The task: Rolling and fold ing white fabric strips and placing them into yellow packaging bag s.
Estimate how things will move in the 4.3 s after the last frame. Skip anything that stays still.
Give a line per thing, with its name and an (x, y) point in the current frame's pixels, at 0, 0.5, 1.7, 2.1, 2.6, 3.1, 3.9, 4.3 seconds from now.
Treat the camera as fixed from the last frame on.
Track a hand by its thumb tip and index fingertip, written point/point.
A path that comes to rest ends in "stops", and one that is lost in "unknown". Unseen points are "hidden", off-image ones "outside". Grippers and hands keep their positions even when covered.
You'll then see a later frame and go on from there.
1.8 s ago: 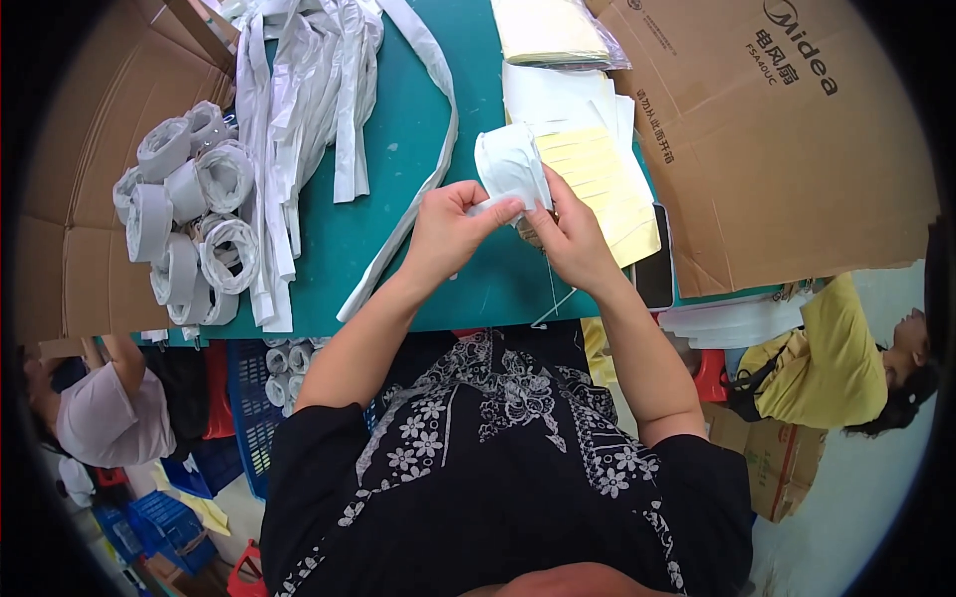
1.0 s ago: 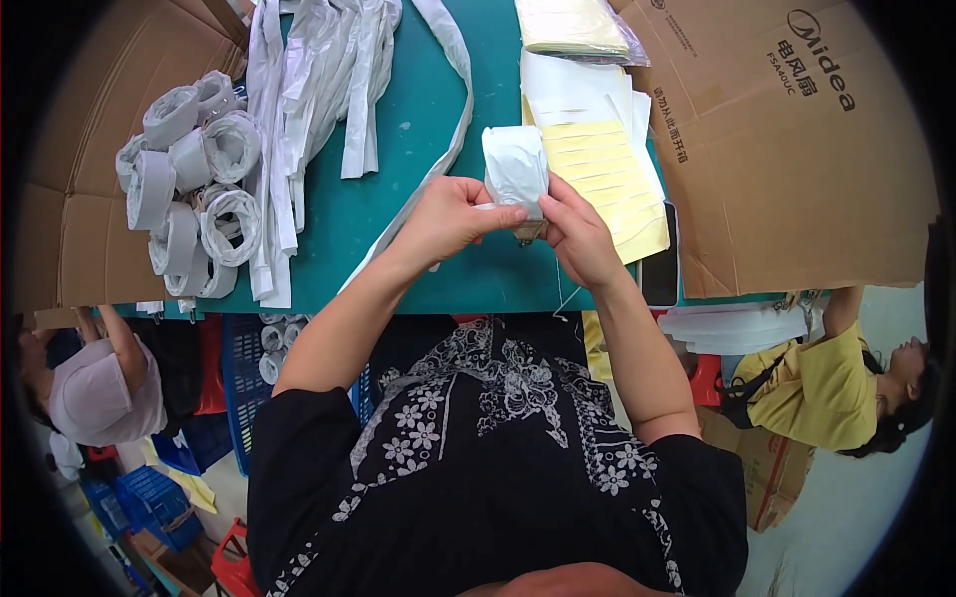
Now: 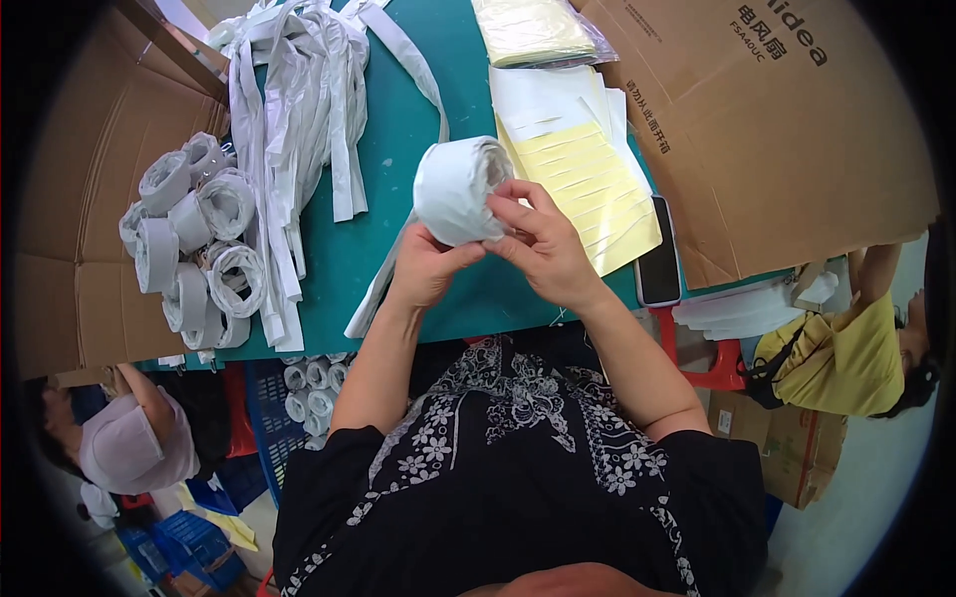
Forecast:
white paper-wrapped strap with metal clasp: (463, 190) (463, 187) (450, 262) (453, 253) (442, 302) (233, 208) (251, 200) (251, 200)
white paper-wrapped strap with metal clasp: (442, 122) (442, 122) (442, 122) (442, 122) (442, 122) (440, 142) (447, 160) (424, 181)
left hand: (478, 249)/(474, 204) (454, 233)/(465, 199) (444, 278)/(463, 262) (445, 279)/(456, 255) (422, 281)/(416, 257) (228, 192)/(213, 195) (442, 239)/(445, 228) (447, 324)/(454, 305)
right hand: (494, 242)/(496, 180) (481, 242)/(503, 159) (472, 252)/(449, 223) (463, 226)/(452, 222) (438, 238)/(436, 272) (437, 150)/(463, 166) (453, 179)/(452, 182) (439, 196)/(436, 192)

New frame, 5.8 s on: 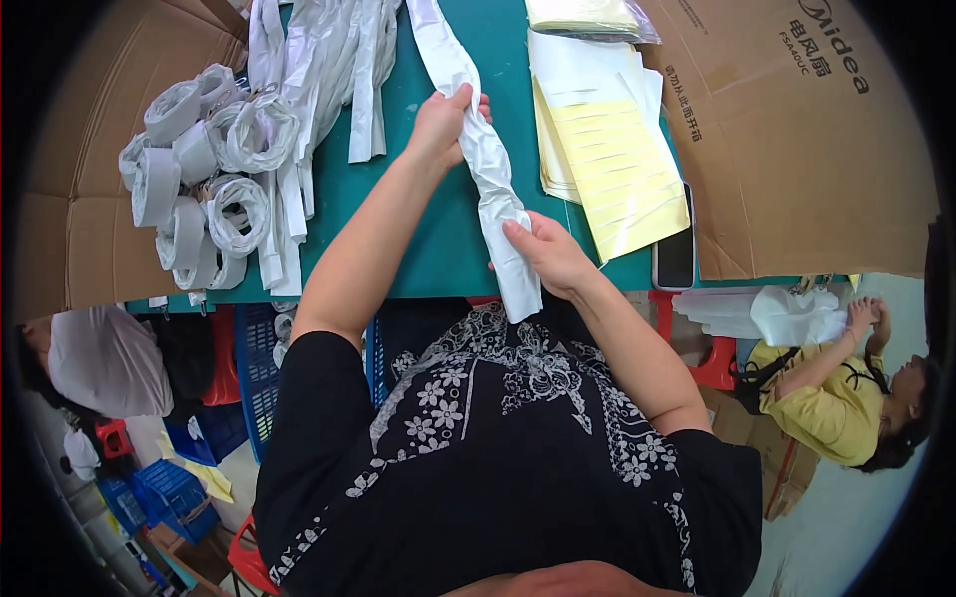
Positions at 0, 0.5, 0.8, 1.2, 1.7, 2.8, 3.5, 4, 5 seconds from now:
white paper-wrapped strap with metal clasp: (475, 131) (493, 111) (482, 116) (518, 116) (532, 135) (456, 120) (453, 193) (462, 182) (460, 210)
left hand: (461, 81)/(474, 88) (471, 52)/(479, 50) (401, 4)/outside outside/(419, 19) (445, 7)/(456, 10) (464, 287)/(477, 273) (450, 210)/(467, 222) (463, 255)/(454, 207) (456, 219)/(457, 227)
right hand: (503, 224)/(489, 230) (529, 226)/(517, 233) (536, 239)/(524, 246) (595, 321)/(588, 317) (639, 372)/(634, 369) (462, 152)/(444, 161) (470, 261)/(472, 251) (478, 213)/(456, 215) (474, 219)/(464, 184)

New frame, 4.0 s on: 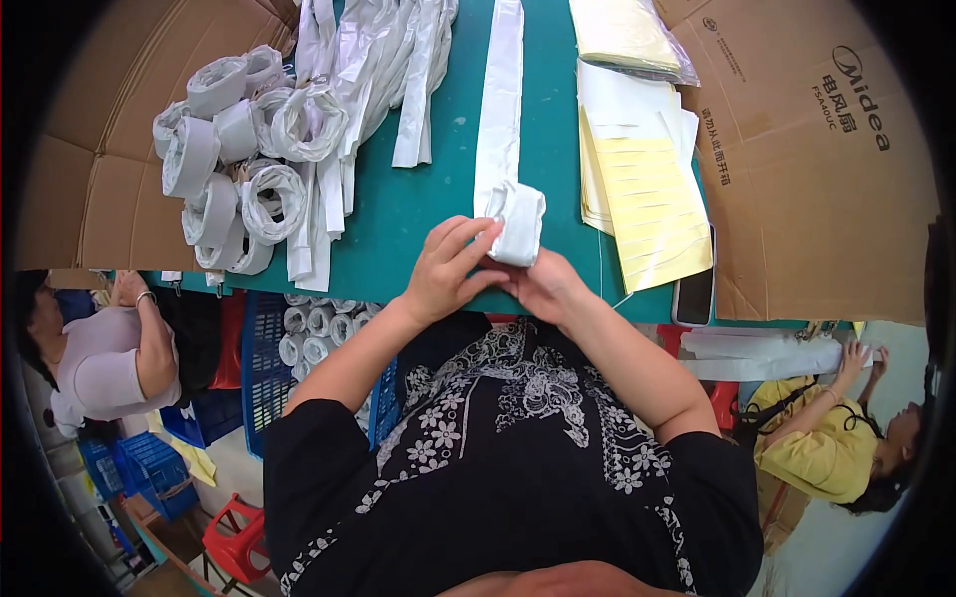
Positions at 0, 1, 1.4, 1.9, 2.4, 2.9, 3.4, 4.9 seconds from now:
white paper-wrapped strap with metal clasp: (508, 201) (504, 229) (511, 219) (506, 249) (517, 264) (526, 225) (547, 194) (688, 160)
left hand: (497, 272)/(497, 225) (497, 236)/(495, 245) (509, 271)/(498, 228) (508, 271)/(508, 265) (492, 222)/(515, 261) (538, 215)/(543, 201) (544, 186)/(550, 169) (638, 120)/(632, 116)
right hand: (515, 233)/(492, 233) (512, 238)/(505, 203) (518, 226)/(491, 225) (513, 248)/(498, 204) (519, 260)/(498, 222) (538, 196)/(521, 157) (558, 246)/(558, 209) (693, 185)/(687, 165)

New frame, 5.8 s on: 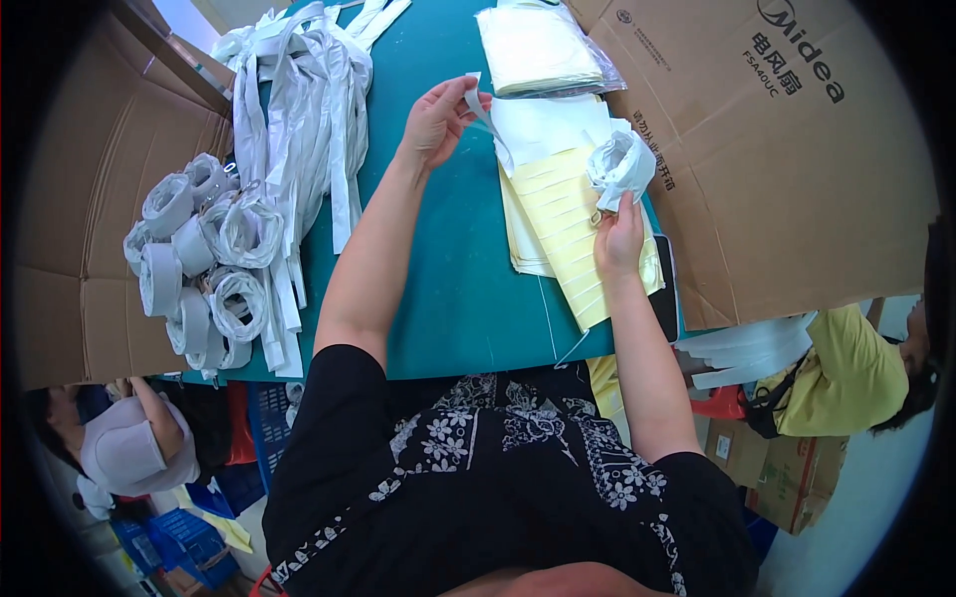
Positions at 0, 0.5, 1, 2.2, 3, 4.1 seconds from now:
white paper-wrapped strap with metal clasp: (620, 167) (604, 162) (481, 194) (492, 201) (456, 215) (468, 296)
small white adhesive strip: (476, 101) (285, 69) (469, 239) (438, 150) hidden hidden
left hand: (461, 88)/(470, 83) (264, 72)/(271, 61) (472, 248)/(458, 232) (473, 270)/(461, 232) (439, 280)/(444, 230) (447, 323)/(457, 299)
right hand: (633, 192)/(624, 174) (616, 187)/(606, 172) (498, 228)/(491, 219) (482, 276)/(484, 244) (463, 282)/(465, 240) (465, 284)/(451, 272)

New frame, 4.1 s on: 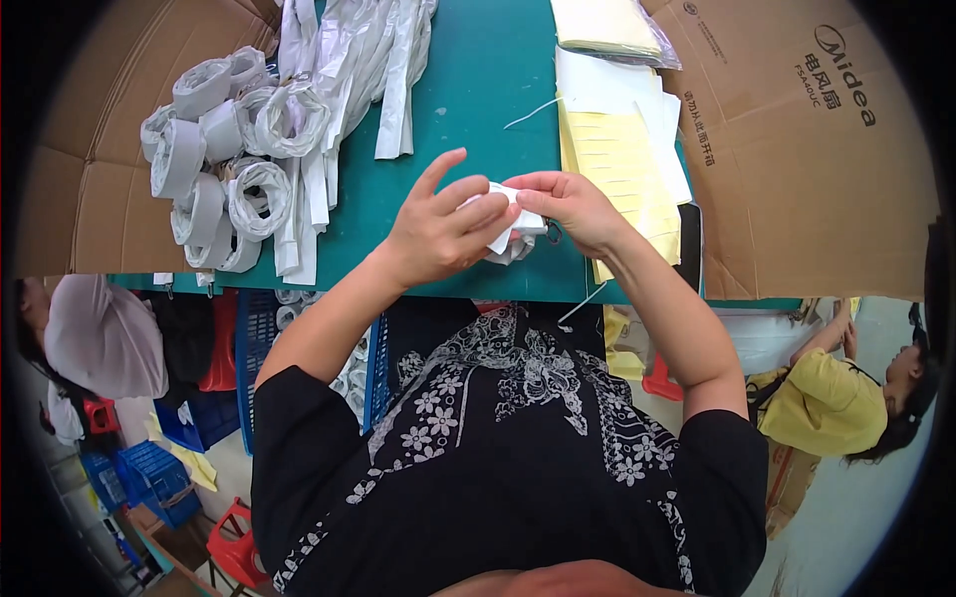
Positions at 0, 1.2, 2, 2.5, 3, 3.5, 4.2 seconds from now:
white paper-wrapped strap with metal clasp: (508, 222) (294, 52) (283, 68) (283, 68) (283, 68) (373, 29) (325, 80)
bunch of long white wrapped straps: (353, 57) (353, 57) (378, 33) (384, 37) (375, 36) (473, 30) (453, 50)
left hand: (496, 235)/(516, 209) (271, 42)/(263, 37) (359, 17)/(331, 37) (337, 8)/(292, 31) outside/(305, 40) outside/(450, 10) (367, 137)/(391, 87)
right hand: (519, 201)/(503, 189) (469, 124)/(472, 130) (397, 23)/(402, 38) outside/(409, 7) (398, 7)/(389, 18) outside/(492, 2) (512, 37)/(524, 59)

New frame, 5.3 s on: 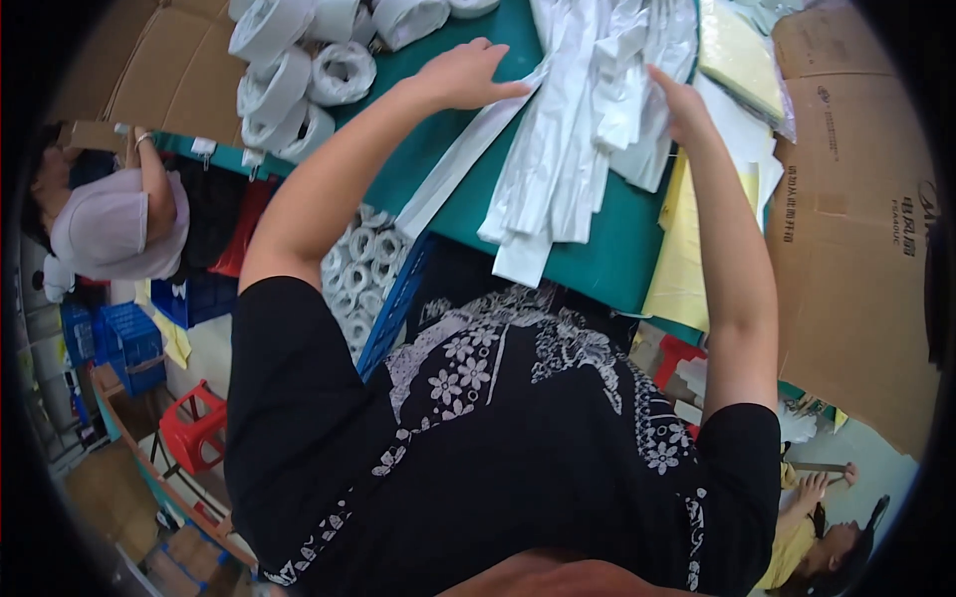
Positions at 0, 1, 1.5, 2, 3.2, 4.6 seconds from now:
white paper-wrapped strap with metal clasp: (520, 90) (543, 135) (540, 144) (538, 139) (462, 152) (468, 144)
left hand: (527, 89)/(505, 51) (558, 210)/(553, 211) (538, 189)/(541, 200) (540, 167)/(549, 178) (484, 326)/(474, 336) (467, 264)/(485, 262)
right hand: (650, 68)/(651, 83) (565, 247)/(541, 251) (544, 289)/(538, 266) (553, 319)/(541, 299) (466, 162)/(450, 168) (465, 153)/(460, 155)

